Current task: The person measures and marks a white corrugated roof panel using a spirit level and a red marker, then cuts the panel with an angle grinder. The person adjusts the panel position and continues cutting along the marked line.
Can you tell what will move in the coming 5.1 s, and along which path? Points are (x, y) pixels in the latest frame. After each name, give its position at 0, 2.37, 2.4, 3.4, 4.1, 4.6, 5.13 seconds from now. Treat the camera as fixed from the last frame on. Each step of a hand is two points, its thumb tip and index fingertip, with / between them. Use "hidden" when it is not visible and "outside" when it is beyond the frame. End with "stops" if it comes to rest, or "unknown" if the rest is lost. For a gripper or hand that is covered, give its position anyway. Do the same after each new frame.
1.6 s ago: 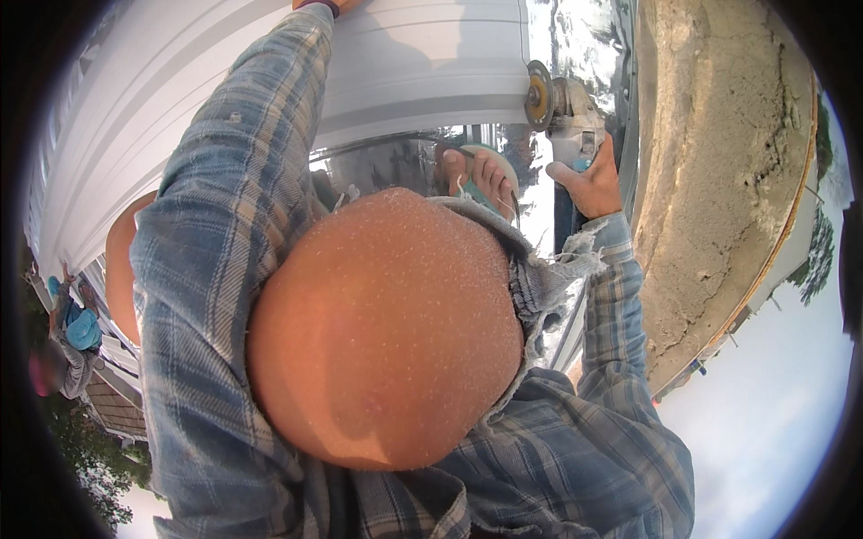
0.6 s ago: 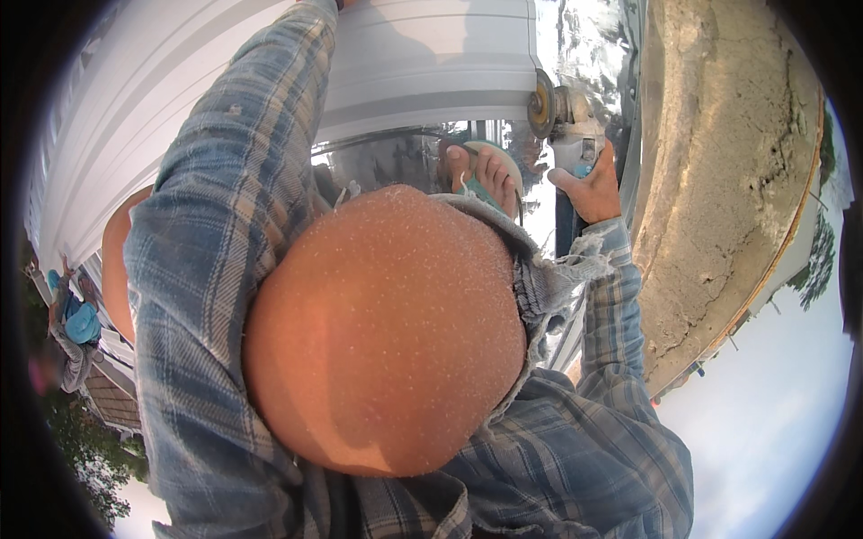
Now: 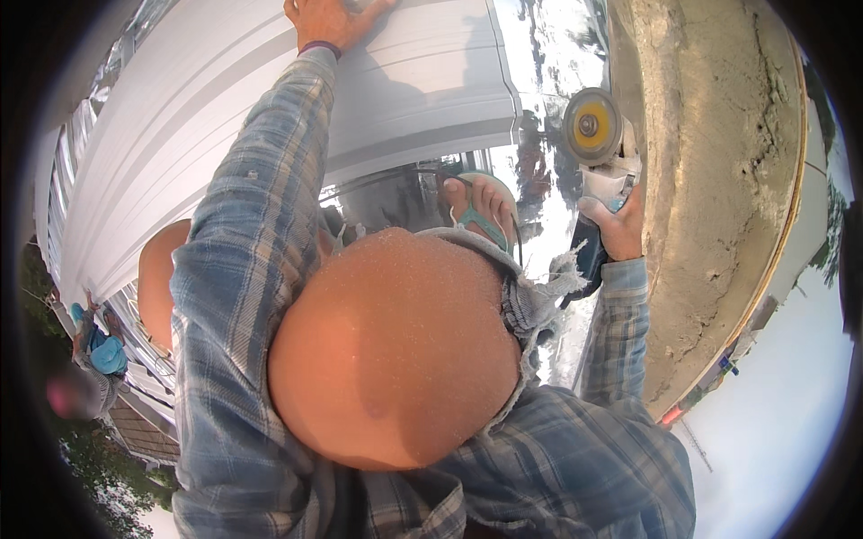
angle grinder: (603, 189) (568, 48) (575, 45) (633, 19) (581, 39) outside hidden
thin bent metal offcut strip: (512, 88) (512, 88) outside (517, 49) (139, 133) (305, 330) (357, 325)
left hand: outside (509, 130)/(507, 115) (511, 107)/(511, 93) (505, 152)/(491, 134) (127, 153)/(136, 195) (308, 340)/(322, 346) (362, 327)/(366, 335)
right hand: (583, 202)/(610, 167) (551, 44)/(575, 20) (558, 40)/(582, 17) (622, 9)/outside (575, 28)/(578, 7) outside unknown

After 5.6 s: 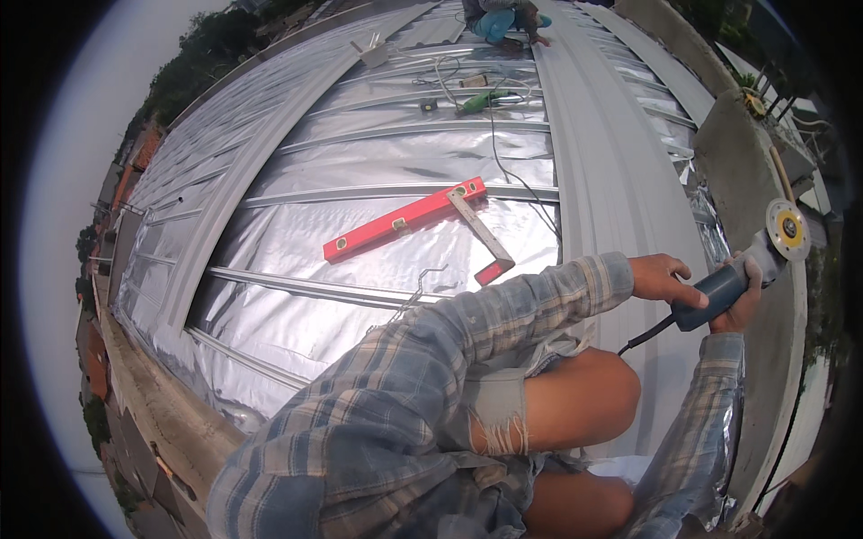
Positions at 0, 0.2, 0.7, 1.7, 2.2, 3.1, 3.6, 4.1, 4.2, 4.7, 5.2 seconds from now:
angle grinder: (739, 274) (733, 265) (706, 144) (296, 180) (349, 190) (412, 213) (447, 220) (474, 225) (472, 224) (469, 220) (480, 204)
white corrugated roof panel: (614, 175) (614, 175) (614, 175) (614, 175) (614, 175) (614, 175) (614, 175) (614, 175) (614, 175) (614, 175) (651, 318)
left hand: (688, 303)/(681, 273) (703, 321)/(700, 286) (728, 120)/(701, 71) (298, 185)/(291, 184) (350, 211)/(348, 211) (415, 238)/(410, 242) (440, 264)/(434, 254) (461, 265)/(455, 245) (458, 264)/(453, 245) (450, 254)/(442, 240) (434, 240)/(424, 220)
right hand: (749, 256)/(738, 251) (739, 248)/(728, 248) (687, 279)/(624, 258) (641, 322)/(650, 303) (726, 407)/(732, 398) (610, 493)/(618, 488) (584, 501)/(590, 498) (578, 503)/(582, 504) (576, 503)/(580, 504) (558, 487)/(562, 492) (570, 450)/(562, 444)

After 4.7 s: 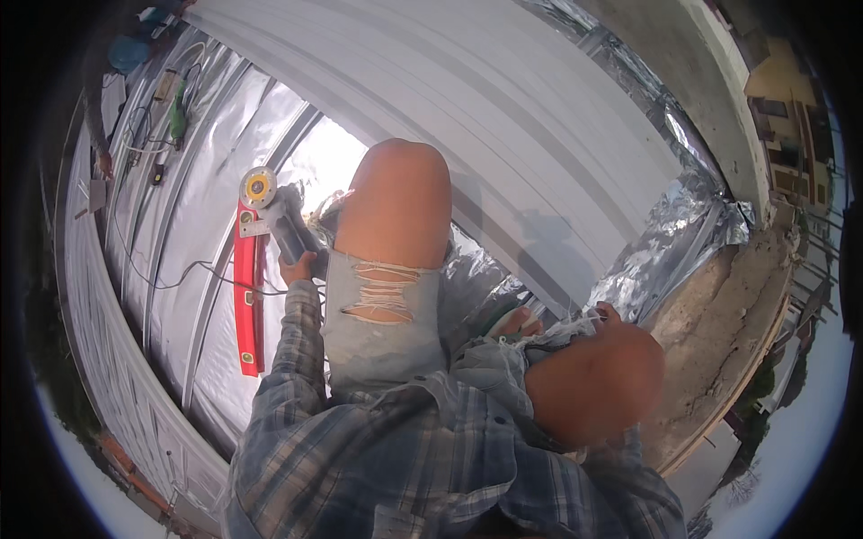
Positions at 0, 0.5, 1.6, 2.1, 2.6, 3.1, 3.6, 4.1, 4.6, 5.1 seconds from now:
angle grinder: (283, 224) (273, 202) (279, 209) (280, 208) (323, 213) stops
white corrugated roof panel: (465, 101) (480, 111) (503, 103) (532, 139) (494, 111) (494, 111) (559, 152) (535, 89) (513, 90) (493, 78)
left hand: (308, 255)/(290, 249) (286, 258)/(261, 253) (294, 244)/(256, 242) (295, 237)/(269, 240) (244, 244)/(224, 239) (469, 222)/(441, 240) (500, 237)/(491, 229) (532, 224)/(522, 218) (531, 226)/(520, 228) (531, 226)/(508, 213)
right hand: (593, 308)/(599, 306) (572, 285)/(561, 282) (645, 230)/(655, 234) (674, 227)/(689, 222) (680, 131)/(690, 132) (711, 142)/(709, 144) (707, 139)/(704, 144) (706, 152)/(712, 154) (694, 154)/(710, 155) (712, 107)/(732, 102)

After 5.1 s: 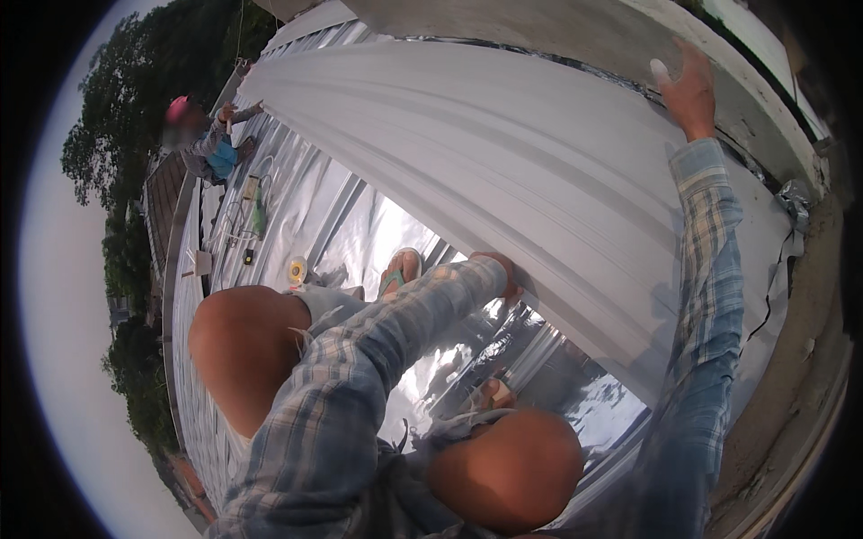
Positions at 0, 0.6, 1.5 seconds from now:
left hand: (518, 292)/(499, 283) (469, 84)/(465, 82) (407, 29)/(420, 34)
right hand: (659, 61)/(675, 36) (668, 15)/outside (705, 36)/(713, 27)

